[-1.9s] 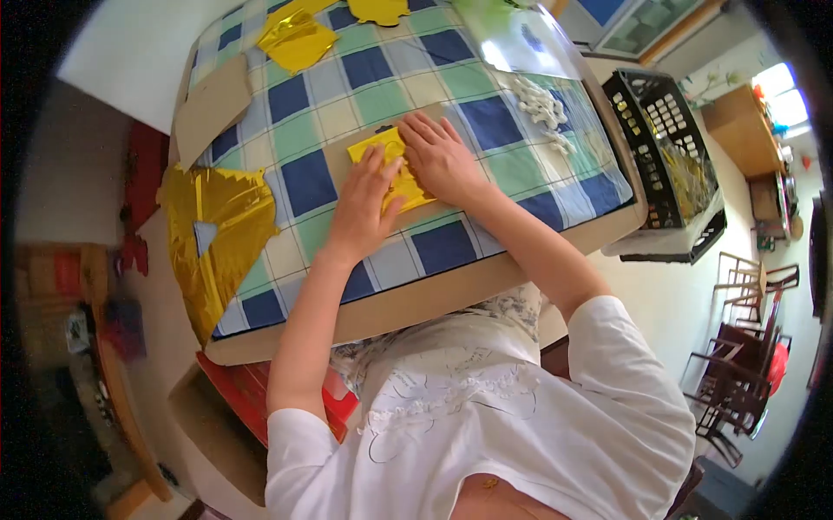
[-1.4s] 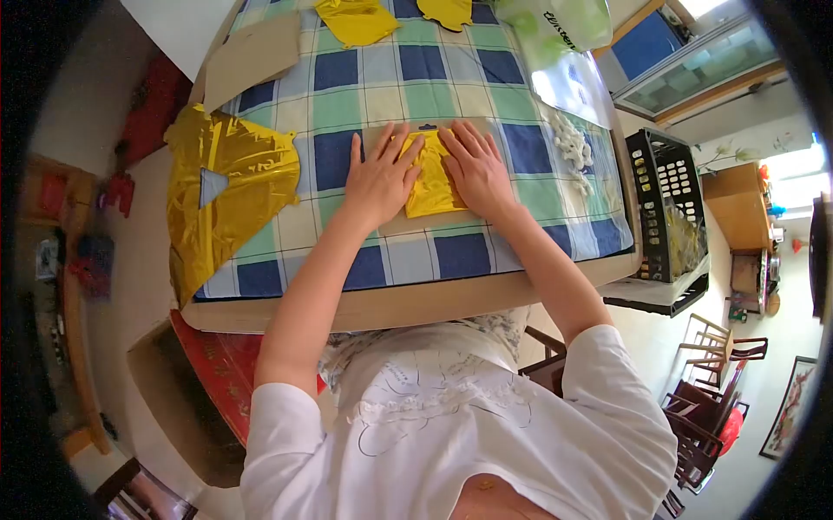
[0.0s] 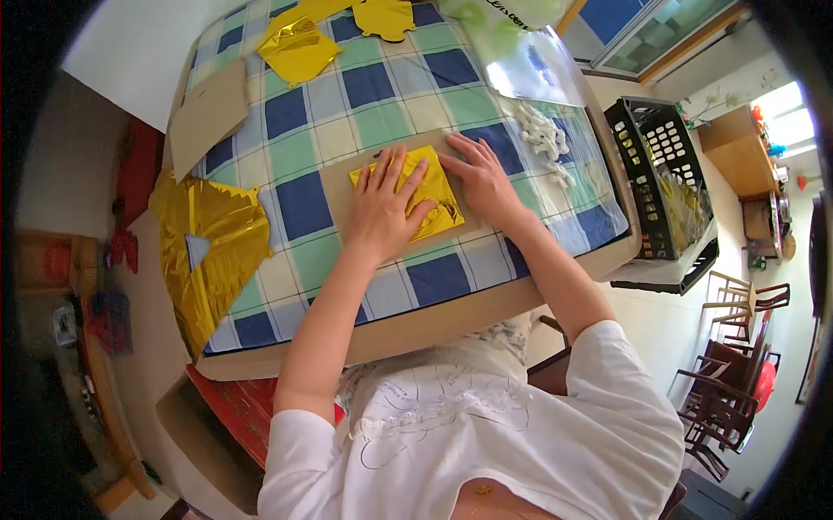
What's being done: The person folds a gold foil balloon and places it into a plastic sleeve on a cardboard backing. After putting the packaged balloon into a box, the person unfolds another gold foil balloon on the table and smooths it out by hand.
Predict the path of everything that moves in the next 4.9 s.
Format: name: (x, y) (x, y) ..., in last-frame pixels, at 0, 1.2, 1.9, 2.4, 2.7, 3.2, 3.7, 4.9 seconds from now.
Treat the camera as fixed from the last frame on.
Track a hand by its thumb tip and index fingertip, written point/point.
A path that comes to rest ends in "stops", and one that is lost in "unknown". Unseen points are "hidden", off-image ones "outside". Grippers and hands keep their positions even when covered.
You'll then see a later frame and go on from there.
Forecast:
right hand: (459, 178)/(438, 157) (455, 164)/(431, 147) (460, 217)/(436, 187) (497, 231)/(466, 202) (499, 227)/(462, 207) (502, 221)/(464, 217) (498, 221)/(462, 219) (492, 225)/(463, 216)

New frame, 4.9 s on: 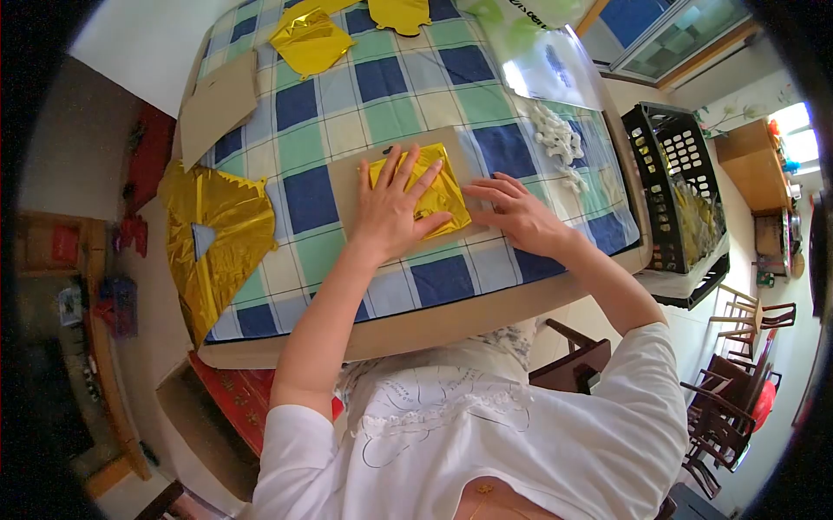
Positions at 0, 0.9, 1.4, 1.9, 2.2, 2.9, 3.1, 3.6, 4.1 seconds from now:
right hand: (501, 228)/(471, 217) (507, 221)/(477, 203) (509, 226)/(479, 210) (498, 228)/(471, 216) (497, 230)/(472, 218) (501, 226)/(464, 224) (502, 226)/(466, 223) (468, 163)/(459, 138) (527, 79)/(543, 77)

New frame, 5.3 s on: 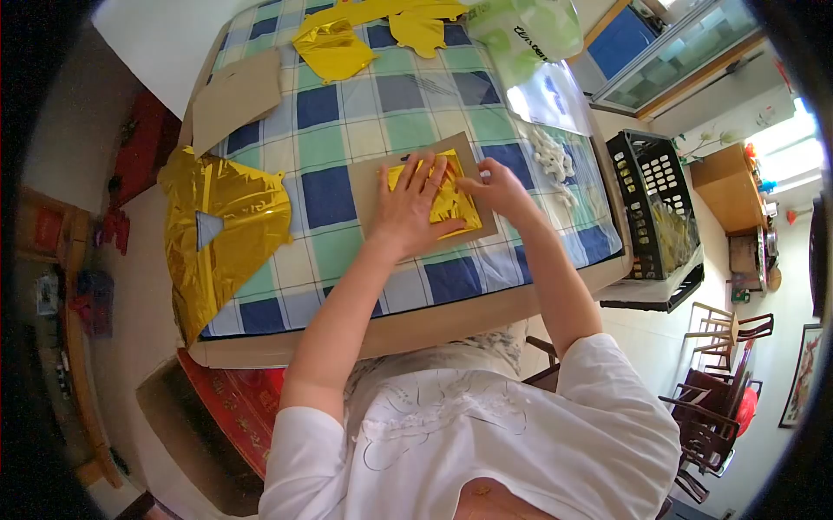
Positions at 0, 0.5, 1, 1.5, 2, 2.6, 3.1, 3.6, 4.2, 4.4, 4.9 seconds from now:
folded gold foil balloon: (433, 195) (460, 202) (501, 216) (502, 211) (467, 207) (474, 210) (449, 211) (447, 214) (437, 221) (435, 214) (430, 206)
cardboard backing with hang slot: (422, 198) (452, 204) (495, 217) (494, 211) (459, 208) (466, 210) (443, 213) (439, 218) (427, 219) (424, 215) (417, 206)
clear plastic sleeve with printed warning: (436, 90) (436, 90) (407, 114) (403, 121) (400, 125) (393, 124) (403, 137) (409, 140) (414, 151) stops
left hand: (461, 224)/(441, 159) (402, 127)/(400, 98) (397, 163)/(401, 150) (403, 172)/(406, 153) (407, 170)/(411, 157) (403, 169)/(409, 154) (421, 172)/(419, 158) (434, 175)/(443, 158) (371, 204)/(374, 179) (370, 203)/(374, 179) (337, 196)/(333, 169)
right hand: (456, 184)/(471, 174) (482, 202)/(499, 184) (525, 217)/(538, 203) (522, 208)/(540, 191) (490, 209)/(509, 187) (496, 208)/(515, 187) (484, 199)/(498, 176) (497, 199)/(494, 181) (463, 254)/(448, 229) (458, 239)/(447, 218) (460, 251)/(459, 245)

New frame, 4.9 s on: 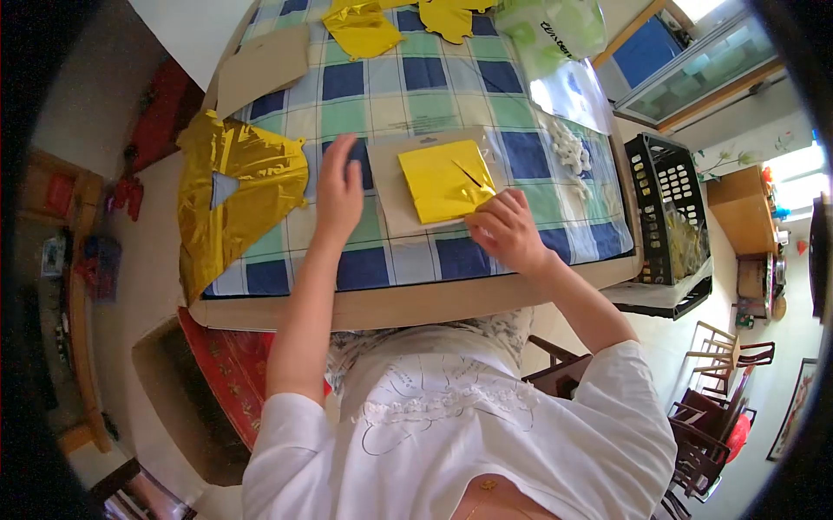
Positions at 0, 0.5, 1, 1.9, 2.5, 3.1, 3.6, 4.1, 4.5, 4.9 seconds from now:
folded gold foil balloon: (446, 181) (441, 167) (448, 159) (451, 151) (442, 144) (443, 167) (440, 174) (429, 181) (436, 176) (437, 174)
cardboard backing with hang slot: (433, 181) (427, 169) (432, 159) (436, 150) (429, 142) (429, 172) (427, 176) (417, 183) (429, 174) (431, 174)
clear plastic sleeve with printed warning: (433, 125) (432, 126) (435, 120) (437, 119) (436, 125) (432, 165) (431, 168) (421, 174) (432, 171) (433, 171)
left hand: (356, 164)/(355, 138) (406, 171)/(403, 164) (374, 153)/(382, 142) (416, 156)/(418, 150) (441, 172)/(447, 165) (449, 256)/(445, 244) (469, 263)/(468, 231) (482, 259)/(481, 228) (467, 266)/(464, 239) (473, 271)/(471, 240)
right hand: (472, 228)/(473, 221) (466, 213)/(466, 209) (470, 201)/(475, 197) (468, 192)/(470, 187) (457, 194)/(456, 181) (463, 222)/(461, 214) (498, 217)/(504, 211) (491, 210)/(507, 205) (482, 226)/(496, 224) (474, 222)/(486, 222)

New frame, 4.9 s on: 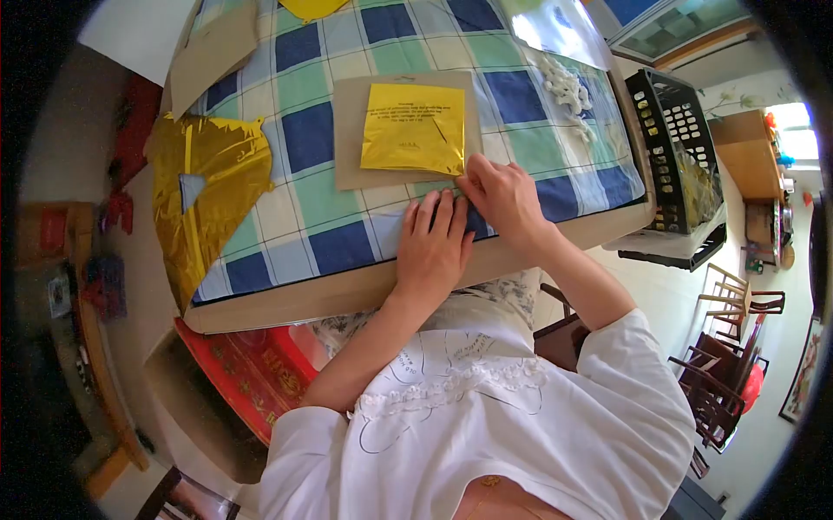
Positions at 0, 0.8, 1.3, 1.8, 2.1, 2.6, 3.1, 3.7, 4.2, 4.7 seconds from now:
left hand: (469, 235)/(462, 199) (437, 197)/(439, 165) (381, 135)/(388, 112) (383, 137)/(387, 112) (383, 135)/(385, 110) (438, 146)/(441, 109) (439, 154)/(441, 114) unknown
right hand: (463, 179)/(476, 178) (471, 190)/(472, 180) (447, 191)/(435, 155) (442, 195)/(441, 160) (433, 199)/(430, 161) (515, 160)/(510, 137) (608, 137)/(613, 143) (526, 193)/(533, 191) (494, 171)/(504, 171) (500, 177)/(489, 157)

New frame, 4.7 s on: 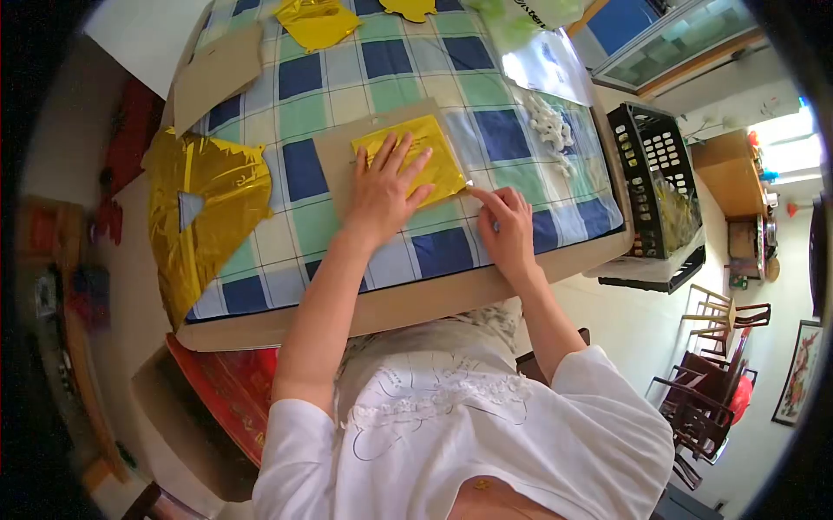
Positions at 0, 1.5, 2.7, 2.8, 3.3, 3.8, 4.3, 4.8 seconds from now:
left hand: (429, 186)/(427, 149) (469, 209)/(465, 208) (128, 277)/(123, 278) (128, 273)/(130, 281) (374, 255)/(379, 215) (371, 219)/(366, 217) (372, 220)/(369, 216) (366, 218)/(367, 205)
right hand: (485, 212)/(475, 193) (473, 195)/(479, 173) (483, 194)/(472, 190) (483, 204)/(470, 196) (480, 209)/(479, 205) (480, 197)/(482, 193) (477, 191)/(481, 183) (479, 188)/(482, 165)

